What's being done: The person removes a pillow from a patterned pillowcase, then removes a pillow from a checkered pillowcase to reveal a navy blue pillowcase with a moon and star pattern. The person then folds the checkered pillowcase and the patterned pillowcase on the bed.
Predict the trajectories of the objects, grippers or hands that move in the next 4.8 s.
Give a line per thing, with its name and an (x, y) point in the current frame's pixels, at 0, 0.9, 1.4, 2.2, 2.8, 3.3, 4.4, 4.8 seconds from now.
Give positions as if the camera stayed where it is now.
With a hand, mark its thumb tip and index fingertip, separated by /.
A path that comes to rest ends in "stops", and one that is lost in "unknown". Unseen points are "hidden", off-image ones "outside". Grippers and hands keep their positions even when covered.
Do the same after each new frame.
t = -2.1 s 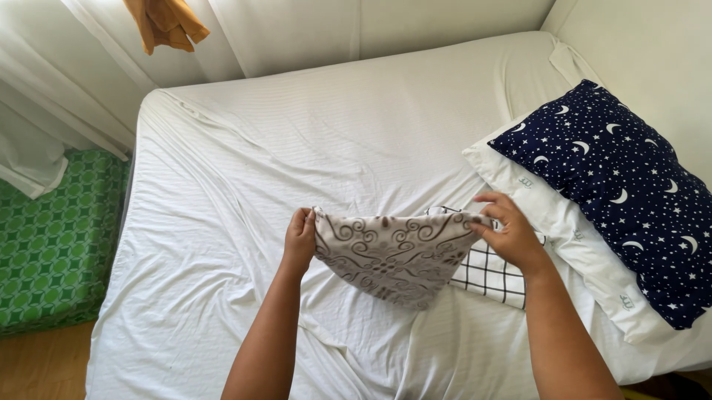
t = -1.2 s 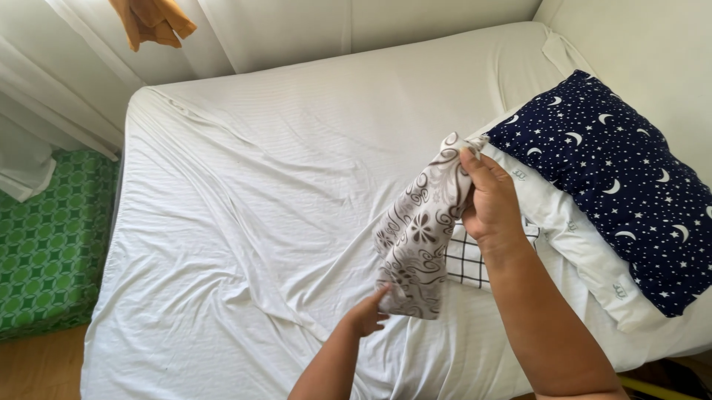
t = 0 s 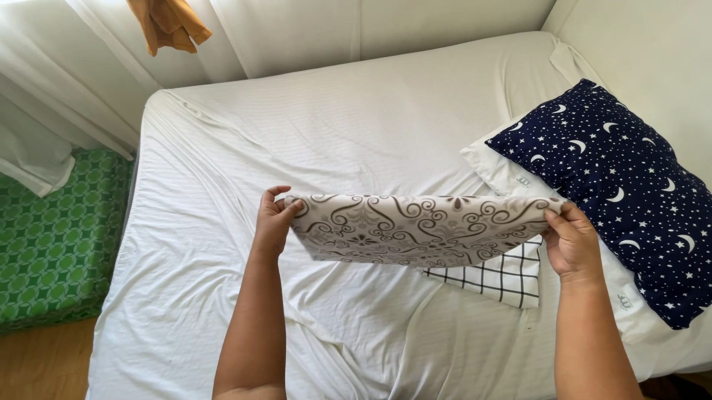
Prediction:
brown swirl-patterned pillowcase: (417, 228) (402, 242) (405, 224) (423, 257) (428, 247) (397, 256) (370, 248) (371, 260)
left hand: (299, 201)/(290, 187) (296, 219)/(291, 206) (276, 201)/(275, 198) (389, 238)/(393, 205) (398, 270)/(397, 262) (360, 204)/(369, 196) (344, 217)/(365, 220) (349, 219)/(369, 228)
right hand: (549, 212)/(550, 203) (512, 231)/(513, 207) (528, 201)/(534, 196) (435, 210)/(433, 202) (444, 184)/(444, 176) (448, 251)/(424, 255) (437, 224)/(433, 199) (414, 230)/(403, 237)

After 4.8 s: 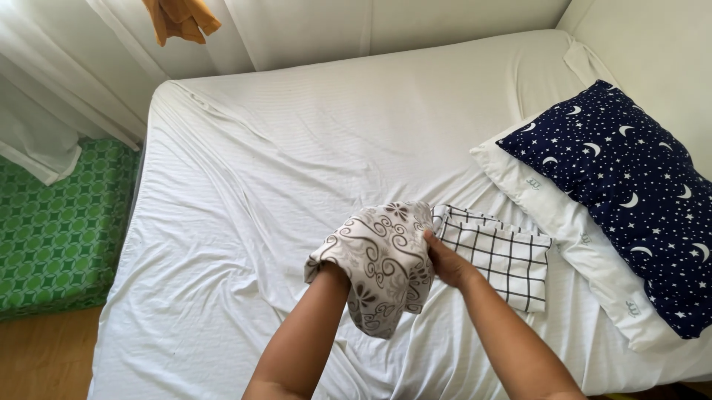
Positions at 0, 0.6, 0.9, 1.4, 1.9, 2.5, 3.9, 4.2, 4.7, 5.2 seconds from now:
brown swirl-patterned pillowcase: (380, 262) (406, 246) (414, 240) (414, 245) (409, 240) (390, 259) (367, 259) (400, 280) (440, 300) (410, 241)
left hand: (359, 221)/(379, 230) (322, 218)/(354, 225) (339, 218)/(345, 203) (337, 202)/(332, 199) (349, 199)/(344, 174) (406, 239)/(393, 202) (397, 254)/(406, 248) (389, 243)/(400, 243) (377, 262)/(368, 226) (354, 260)/(380, 279)
right hand: (425, 232)/(412, 238) (499, 218)/(482, 205) (513, 239)/(491, 220) (513, 245)/(502, 235) (498, 251)/(503, 247) (412, 236)/(405, 223) (411, 264)/(414, 248) (415, 263)/(426, 234) (460, 262)/(458, 258) (460, 225)/(454, 209)

